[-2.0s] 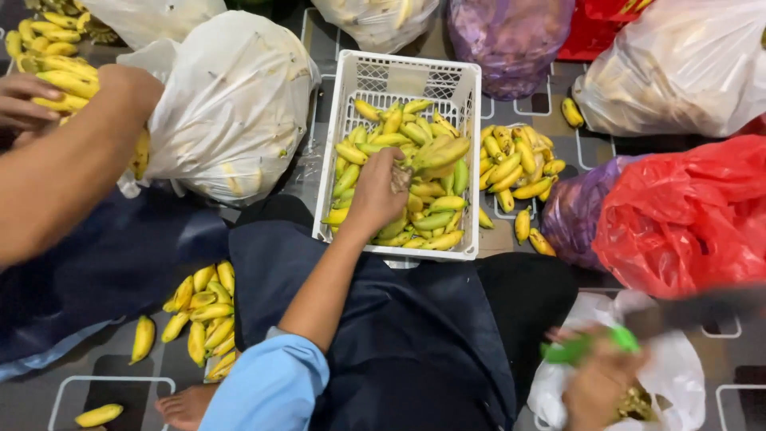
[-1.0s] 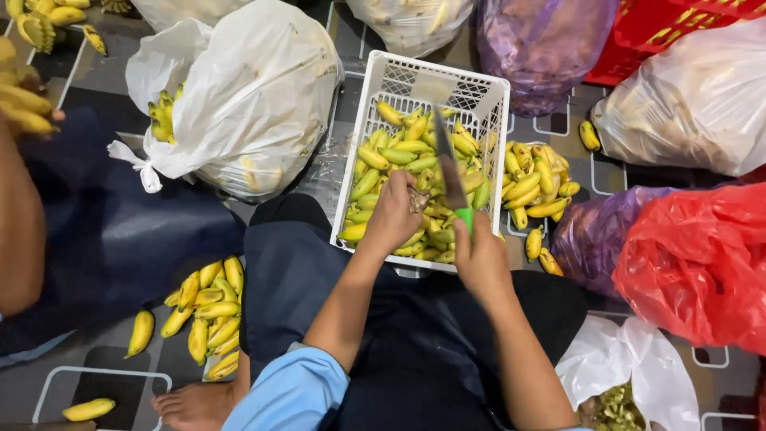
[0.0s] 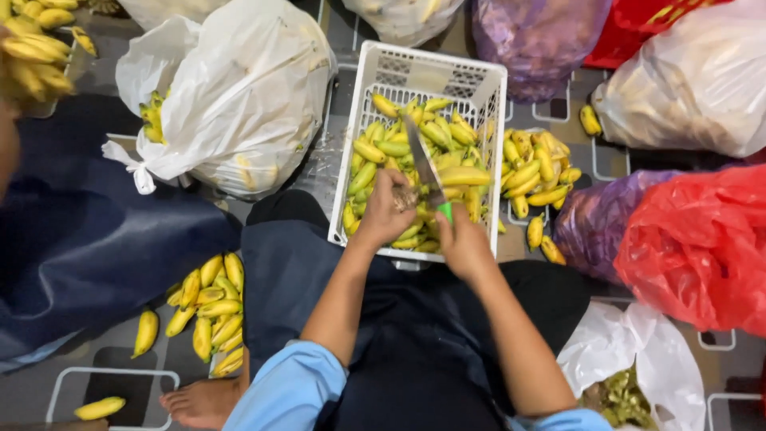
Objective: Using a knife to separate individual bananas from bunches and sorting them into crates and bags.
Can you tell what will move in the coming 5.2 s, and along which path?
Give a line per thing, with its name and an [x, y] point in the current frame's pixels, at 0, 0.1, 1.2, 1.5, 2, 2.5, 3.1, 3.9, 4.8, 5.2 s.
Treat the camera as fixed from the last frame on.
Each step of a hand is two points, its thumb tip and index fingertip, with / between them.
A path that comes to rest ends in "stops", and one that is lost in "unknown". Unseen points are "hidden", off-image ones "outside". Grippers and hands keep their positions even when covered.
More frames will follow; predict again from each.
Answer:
green-handled knife: [429, 174] [435, 169] [432, 172] [434, 191] [434, 189] [489, 191] [532, 150] [485, 158] [417, 169] [473, 182]
banana bunch with stalk: [431, 186] [430, 184] [430, 186] [433, 188] [418, 191] [423, 184] [430, 189] [419, 187] [409, 183] [403, 178]
left hand: [407, 204]/[399, 179] [406, 205]/[399, 179] [406, 211]/[395, 186] [406, 211]/[393, 187] [401, 206]/[388, 183] [395, 203]/[379, 184] [398, 206]/[382, 189] [392, 202]/[369, 183] [397, 203]/[375, 185] [390, 175]/[358, 175]
right hand: [436, 214]/[447, 217] [438, 214]/[446, 214] [441, 216]/[448, 212] [441, 216]/[449, 220] [442, 204]/[437, 206] [479, 237]/[494, 216] [480, 217]/[493, 195] [469, 218]/[478, 197] [424, 220]/[428, 219] [456, 230]/[457, 227]

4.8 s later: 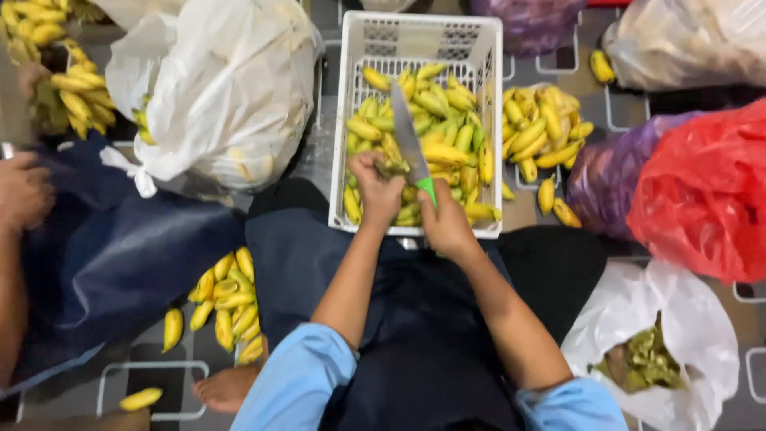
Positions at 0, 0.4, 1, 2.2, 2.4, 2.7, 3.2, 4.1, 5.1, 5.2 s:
green-handled knife: [413, 150] [471, 157] [463, 167] [403, 163] [394, 171] [380, 181] [388, 171] [409, 185] [381, 175] [354, 171]
banana bunch with stalk: [407, 165] [401, 161] [407, 159] [365, 152] [357, 158] [367, 160] [371, 156] [361, 156] [360, 158] [365, 161]
left hand: [397, 186]/[372, 170] [386, 159]/[355, 162] [389, 153]/[360, 137] [354, 172]/[327, 160] [352, 176]/[341, 176] [365, 183]/[349, 185] [374, 178]/[357, 183] [370, 176]/[356, 183] [357, 200]/[331, 178] [360, 203]/[335, 179]
right hand: [424, 201]/[429, 200] [456, 208]/[458, 206] [445, 210]/[450, 209] [413, 223]/[426, 193] [400, 223]/[407, 209] [387, 213]/[389, 181] [392, 213]/[406, 192] [395, 218]/[403, 226] [401, 215]/[407, 187] [386, 216]/[389, 187]

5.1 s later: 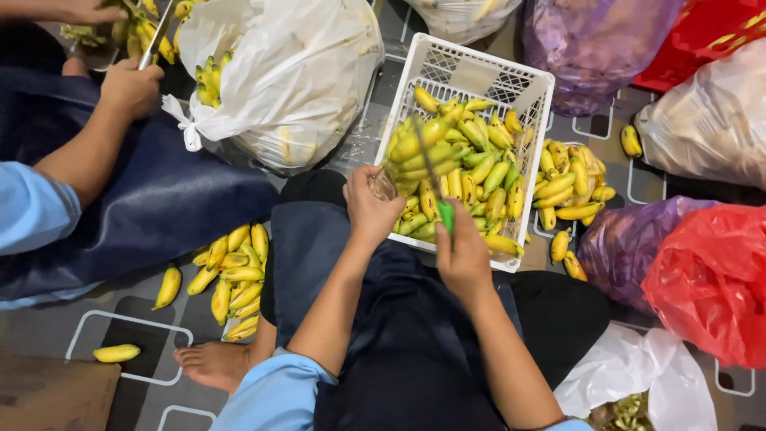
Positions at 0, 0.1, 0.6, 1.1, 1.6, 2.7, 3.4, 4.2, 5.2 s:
green-handled knife: [433, 182] [410, 171] [419, 181] [559, 145] [442, 181] [434, 175] [410, 205] [452, 121] [385, 174]
banana bunch with stalk: [409, 162] [414, 165] [422, 193] [430, 185] [415, 191] [403, 177] [395, 174] [392, 170] [379, 183]
left hand: [396, 201]/[376, 174] [398, 205]/[381, 176] [407, 215]/[397, 184] [411, 211]/[393, 180] [404, 210]/[385, 182] [384, 198]/[370, 175] [371, 195]/[367, 171] [370, 191]/[358, 173] [370, 200]/[353, 179]
right hand: [445, 224]/[455, 198] [430, 221]/[439, 194] [431, 219]/[442, 206] [483, 214]/[490, 201] [447, 200]/[437, 211] [433, 223]/[451, 203] [413, 227]/[420, 202] [416, 193]/[430, 176] [396, 205]/[408, 202]

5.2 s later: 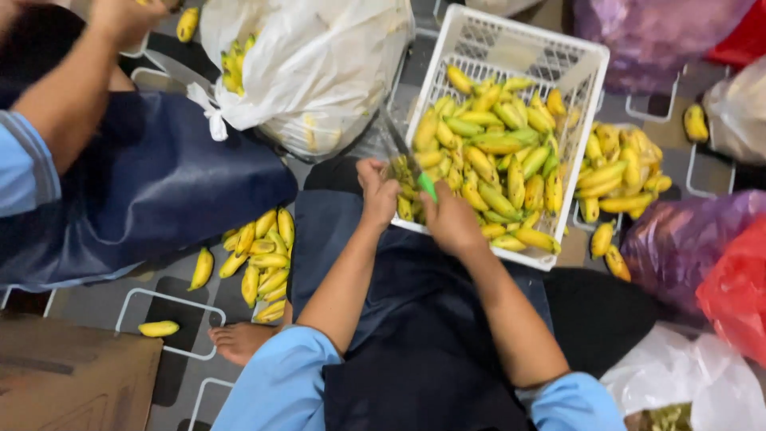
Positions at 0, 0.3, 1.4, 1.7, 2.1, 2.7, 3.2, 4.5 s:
green-handled knife: [409, 162] [460, 132] [432, 190] [473, 170] [501, 188] [494, 200] stops
banana bunch with stalk: [403, 171] [413, 170] [404, 160] [395, 152] [395, 170] [450, 231] [514, 269] hidden
red plastic bag: [735, 287] [735, 287] [735, 287] [735, 287] [735, 287] [735, 287] [735, 287] outside
left hand: [393, 189]/[376, 167] [397, 177]/[376, 159] [409, 154]/[397, 149] [389, 148]/[381, 141] [377, 170]/[377, 159] [430, 225]/[433, 207] [451, 192]/[449, 173] [452, 209]/[452, 184]
right hand: [421, 196]/[433, 192] [460, 184]/[463, 180] [434, 219]/[442, 212] [472, 218]/[475, 211] [501, 232]/[515, 216] [446, 255]/[468, 221] [501, 275]/[520, 260] outside

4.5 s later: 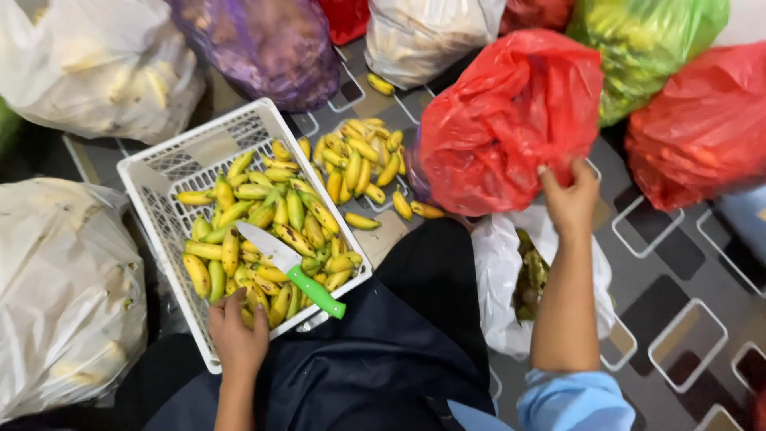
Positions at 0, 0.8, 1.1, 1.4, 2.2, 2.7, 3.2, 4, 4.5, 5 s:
red plastic bag: [509, 122] [395, 229] [266, 306] outside outside outside outside outside outside outside
left hand: [262, 306]/[245, 288] [286, 269]/[273, 234] [203, 325]/[180, 287] outside outside outside outside outside outside outside
right hand: [541, 172]/[588, 157] [511, 238]/[522, 223] [430, 273]/[433, 250] [327, 335]/[304, 322] [165, 316]/[122, 316] outside outside outside outside outside

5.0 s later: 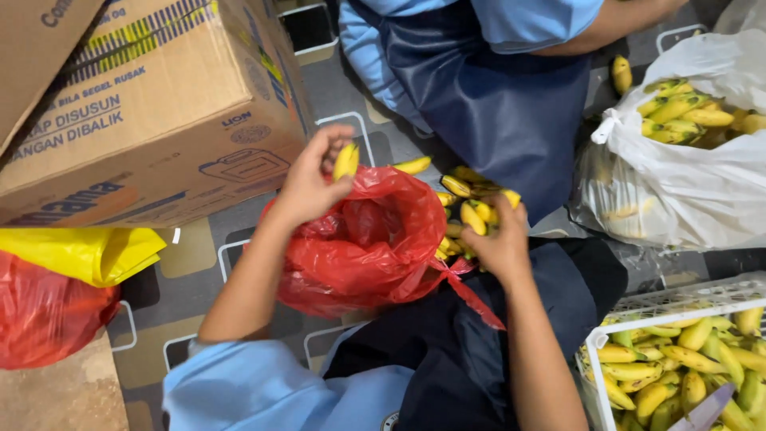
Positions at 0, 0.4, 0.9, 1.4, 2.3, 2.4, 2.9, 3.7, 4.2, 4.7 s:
red plastic bag: [359, 242] [330, 246] [362, 201] [370, 198] [358, 197] stops
handful of small yellow bananas: [481, 213] [378, 232] [380, 210] [386, 169] stops
handful of small yellow bananas: hidden hidden hidden hidden hidden hidden [476, 218] [500, 230] [393, 175] [344, 166]
few small yellow bananas: hidden hidden hidden hidden hidden hidden [440, 209] [449, 207] [331, 178] [328, 210]
left hand: [349, 175]/[347, 127] [331, 213]/[331, 195] [400, 173]/[404, 139] [379, 150]/[371, 150] [457, 179]/[451, 170] [449, 185]/[443, 174] [403, 193]/[386, 167] [445, 231]/[447, 191] [345, 185]/[323, 165] [445, 255]/[465, 232]
right hand: [466, 226]/[484, 195] [368, 232]/[379, 194] [359, 230]/[374, 193] [400, 203]/[416, 170] [475, 194]/[483, 191] [474, 195]/[487, 199] [469, 228]/[493, 204] [498, 223]/[502, 207] [400, 188]/[420, 146] [454, 199]/[459, 172]

